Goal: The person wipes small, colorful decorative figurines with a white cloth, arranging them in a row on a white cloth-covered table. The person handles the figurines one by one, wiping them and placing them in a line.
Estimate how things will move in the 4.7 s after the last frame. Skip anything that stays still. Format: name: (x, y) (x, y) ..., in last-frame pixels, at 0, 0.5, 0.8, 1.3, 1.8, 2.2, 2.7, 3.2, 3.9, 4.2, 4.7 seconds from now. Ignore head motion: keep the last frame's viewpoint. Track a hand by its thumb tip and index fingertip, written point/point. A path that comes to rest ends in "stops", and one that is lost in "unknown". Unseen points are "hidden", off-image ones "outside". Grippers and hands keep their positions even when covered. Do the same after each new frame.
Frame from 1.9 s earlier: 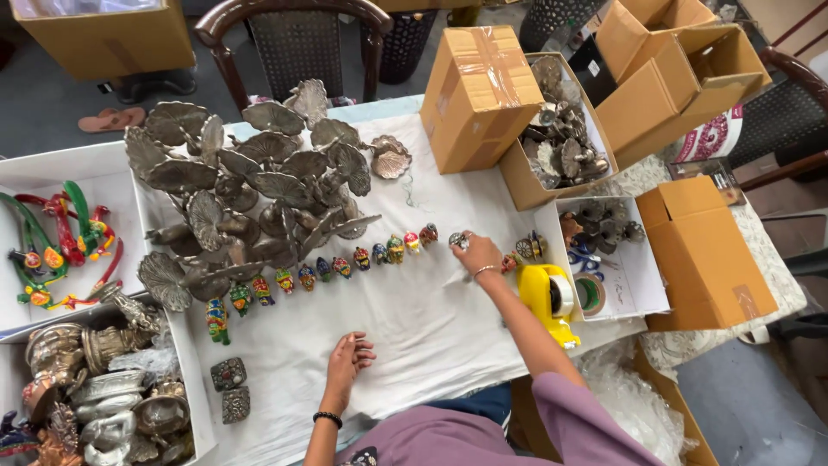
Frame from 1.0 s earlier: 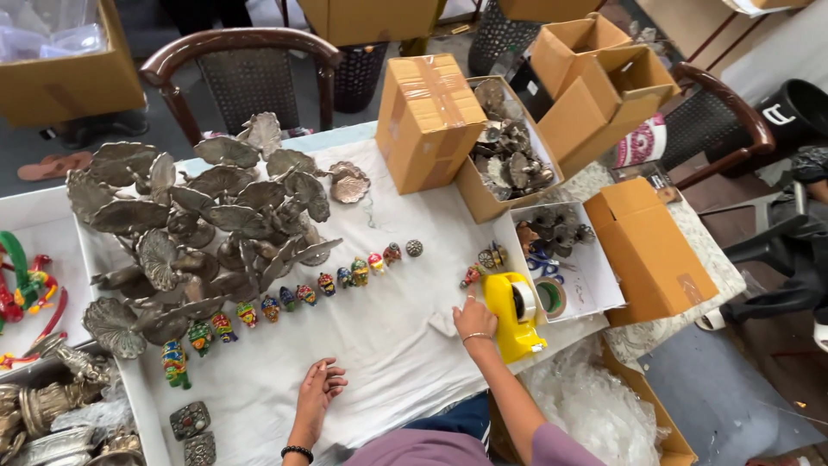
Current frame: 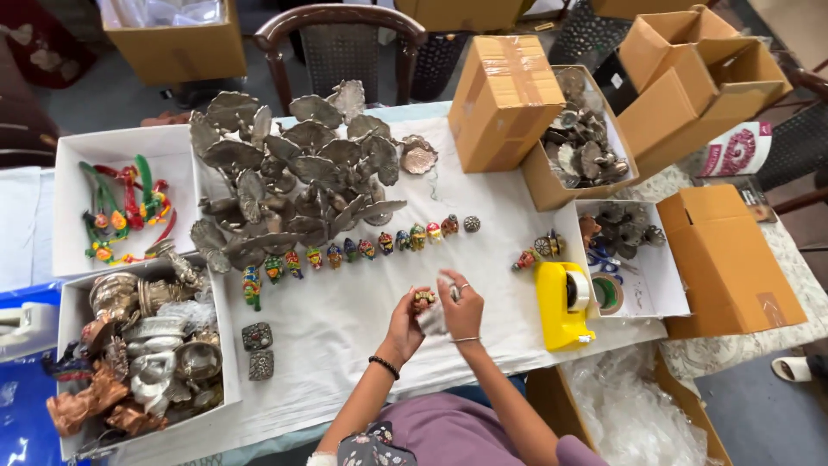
white wiping cloth: (446, 308) (411, 306) (405, 298) (396, 298) (380, 312) (396, 333) (429, 341) (472, 327) (519, 217) (503, 206) (503, 204)
reddish-brown painted elephant figurine: (423, 298) (399, 292) (401, 315) (398, 311) (380, 324) (374, 312) (408, 314) (433, 321) (503, 226) (491, 220) (491, 220)
left hand: (414, 289)/(430, 289) (387, 286)/(405, 282) (389, 289)/(405, 291) (381, 290)/(394, 291) (362, 306)/(379, 304) (354, 314)/(370, 303) (409, 311)/(409, 306) (429, 320)/(430, 317) (369, 382)/(371, 416) stops
right hand: (430, 292)/(432, 280) (424, 308)/(414, 296) (409, 307)/(396, 294) (408, 301)/(392, 285) (387, 315)/(373, 302) (387, 335)/(389, 323) (416, 338)/(417, 344) (455, 324)/(454, 322) (512, 223)/(516, 210) (498, 215)/(501, 202) (502, 215)/(502, 197)

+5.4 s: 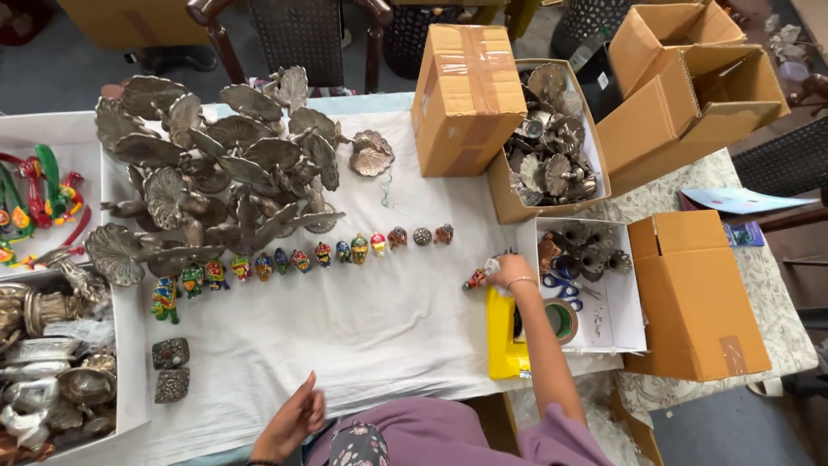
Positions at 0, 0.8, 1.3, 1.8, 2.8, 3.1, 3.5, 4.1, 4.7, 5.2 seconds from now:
white wiping cloth: (493, 267) (385, 321) (405, 300) (421, 282) (223, 348) (189, 337) (199, 333) (313, 315) (414, 299) (416, 232)
small round studded silver box: (422, 237) (422, 237) (427, 241) (406, 276) (223, 350) (195, 334) (195, 330) (194, 338) stops
reddish-brown painted elephant figurine: (476, 278) (380, 332) (306, 396) (226, 423) (225, 408) (224, 420) (223, 433) (311, 375) (391, 322) (405, 278)
left hand: (310, 374)/(308, 411) (359, 307)/(385, 303) (303, 368)/(313, 366) (205, 399)/(219, 400) (198, 394)/(212, 394) (195, 407)/(212, 405) (193, 413)/(216, 413) (286, 336)/(302, 337) (348, 294)/(386, 311) (334, 323)/(353, 332)
right hand: (486, 278)/(496, 267) (377, 317)/(373, 304) (428, 273)/(431, 238) (408, 290)/(418, 270) (209, 373)/(216, 340) (185, 353)/(181, 323) (199, 353)/(182, 319) (286, 342)/(277, 342) (398, 304)/(402, 294) (424, 230)/(416, 226)

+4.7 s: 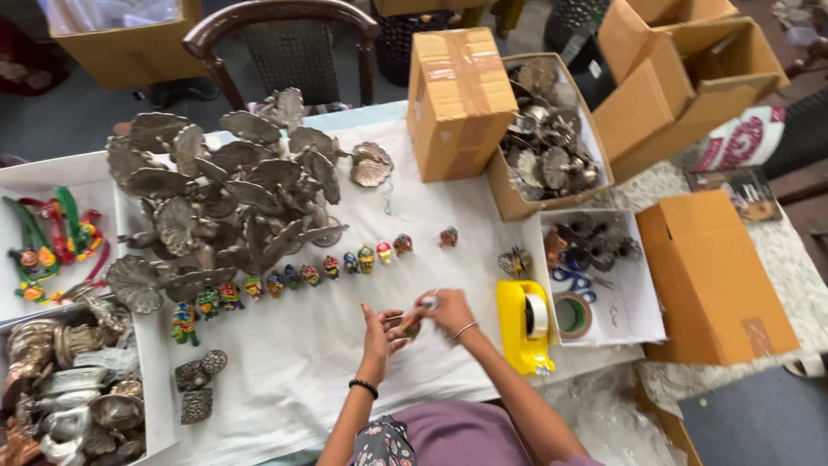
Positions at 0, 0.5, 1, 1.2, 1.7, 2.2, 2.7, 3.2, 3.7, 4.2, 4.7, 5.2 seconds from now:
white wiping cloth: (430, 304) (425, 239) (506, 256) (487, 263) (455, 336) (461, 321) (406, 337) (407, 336) (385, 369) (420, 332) (478, 316) (416, 323)
reddish-brown painted elephant figurine: (409, 329) (419, 284) (429, 244) stops
round silver box with spoke pattern: (508, 263) (508, 263) (482, 262) (471, 261) (384, 291) (401, 301) (400, 331) (399, 364) (221, 434) (210, 433) stops
red beaded tealight holder: (517, 261) (517, 261) (485, 281) (470, 290) (431, 314) (432, 328) (432, 328) (432, 328) (432, 328) (436, 325) (441, 323) hidden
left hand: (364, 305)/(402, 319) (353, 335)/(372, 342) (353, 334)/(370, 340) (356, 340)/(372, 342) (403, 321)/(396, 311) (404, 313)/(395, 289) (392, 326)/(409, 321) (365, 349)/(395, 350) (225, 423)/(221, 424) (209, 426)/(179, 447) (452, 340)/(440, 302) (402, 312)/(422, 304)
right hand: (414, 310)/(417, 301) (433, 237)/(425, 233) (502, 259)/(517, 239) (485, 271)/(486, 253) (437, 311)/(436, 296) (456, 305)/(462, 288) (394, 315)/(388, 324) (396, 322)/(390, 320) (380, 357)/(368, 352) (410, 326)/(403, 319) (466, 312)/(485, 296) (416, 312)/(413, 298)

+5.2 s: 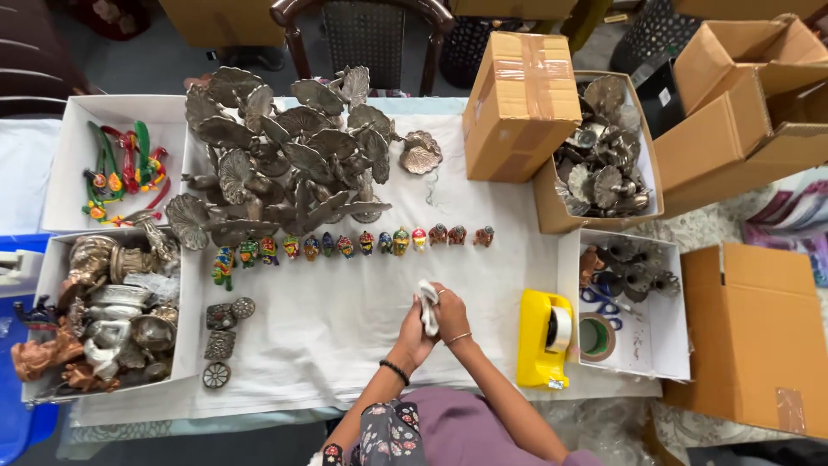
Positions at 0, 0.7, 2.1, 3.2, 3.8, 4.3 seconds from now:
white wiping cloth: (428, 308) (424, 313) (422, 294) (444, 338) (450, 315) (432, 311)
red beaded tealight holder: hidden hidden (405, 286) (243, 336) (251, 332) (251, 332)
blue beaded tealight holder: hidden (470, 313) hidden (440, 315) (426, 313) (423, 298)
left hand: (417, 295)/(437, 292) (407, 285)/(416, 290) (382, 262)/(411, 270) (245, 338)/(226, 344) (411, 293)/(433, 296) (407, 282)/(428, 275)
right hand: (430, 298)/(430, 284) (430, 308)/(421, 293) (424, 300)/(423, 289) (432, 314)/(449, 292) (443, 304)/(445, 296) (436, 322)/(432, 313)

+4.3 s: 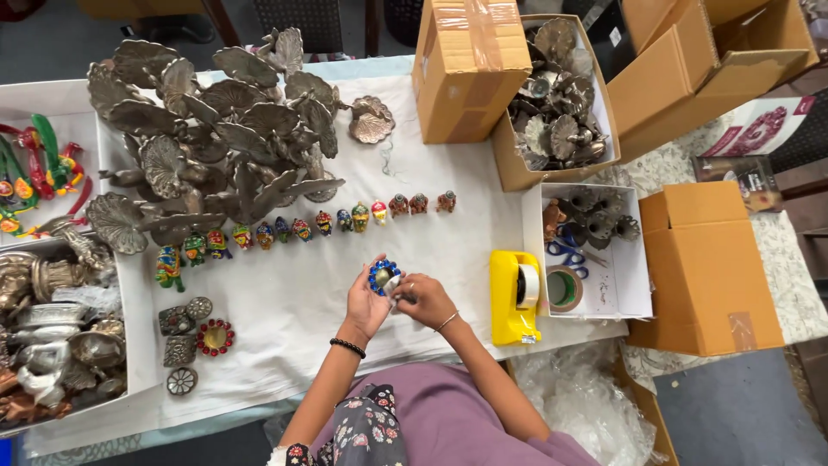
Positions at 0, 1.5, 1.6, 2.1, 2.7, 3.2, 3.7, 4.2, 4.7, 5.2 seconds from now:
white wiping cloth: (393, 290) (387, 301) (393, 307) (443, 295) (425, 288) (440, 277) (511, 220) (496, 220) stops
blue beaded tealight holder: (384, 277) (385, 308) (386, 308) (268, 338) (215, 381) (192, 385) (188, 373) (208, 374) stops
crumpled wad of plastic wrap: hidden hidden hidden hidden hidden hidden hidden hidden (529, 374) (552, 381)
left hand: (365, 263)/(386, 254) (369, 280)/(396, 280) (372, 283)/(392, 284) (251, 339)/(257, 331) (205, 378)/(187, 384) (210, 370)/(165, 383) (207, 360)/(153, 364) (234, 345)/(192, 355) (297, 343)/(287, 335) (420, 357)/(422, 338)
right hand: (399, 300)/(394, 292) (389, 299)/(383, 289) (392, 291)/(389, 282) (440, 277)/(442, 275) (421, 275)/(421, 268) (442, 265)/(445, 258) (523, 236)/(527, 223) (576, 299)/(581, 291) (513, 384)/(512, 387) (612, 374)/(586, 356)

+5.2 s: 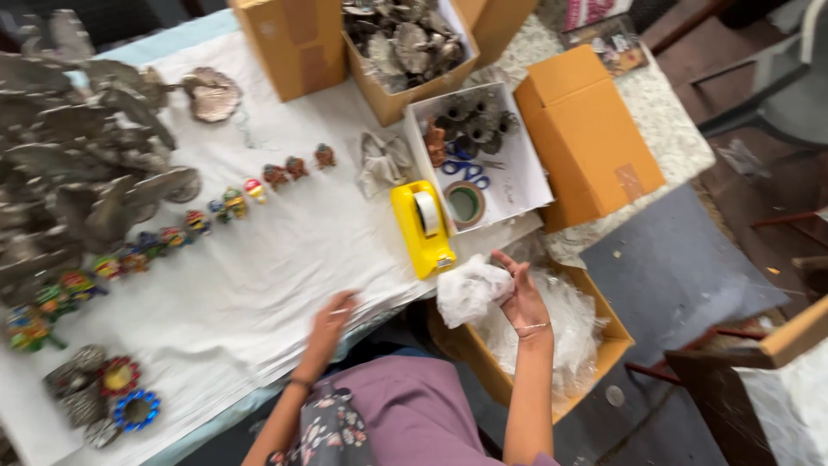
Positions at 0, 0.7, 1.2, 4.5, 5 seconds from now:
crumpled wad of plastic wrap: (472, 290) (394, 357) hidden hidden hidden
left hand: (350, 311)/(350, 294) (378, 351)/(396, 343) (404, 320)/(411, 320) (247, 314)/(260, 311) (250, 304)/(270, 306)
right hand: (519, 265)/(497, 258) (398, 386)/(393, 339) (568, 372)/(578, 371) unknown

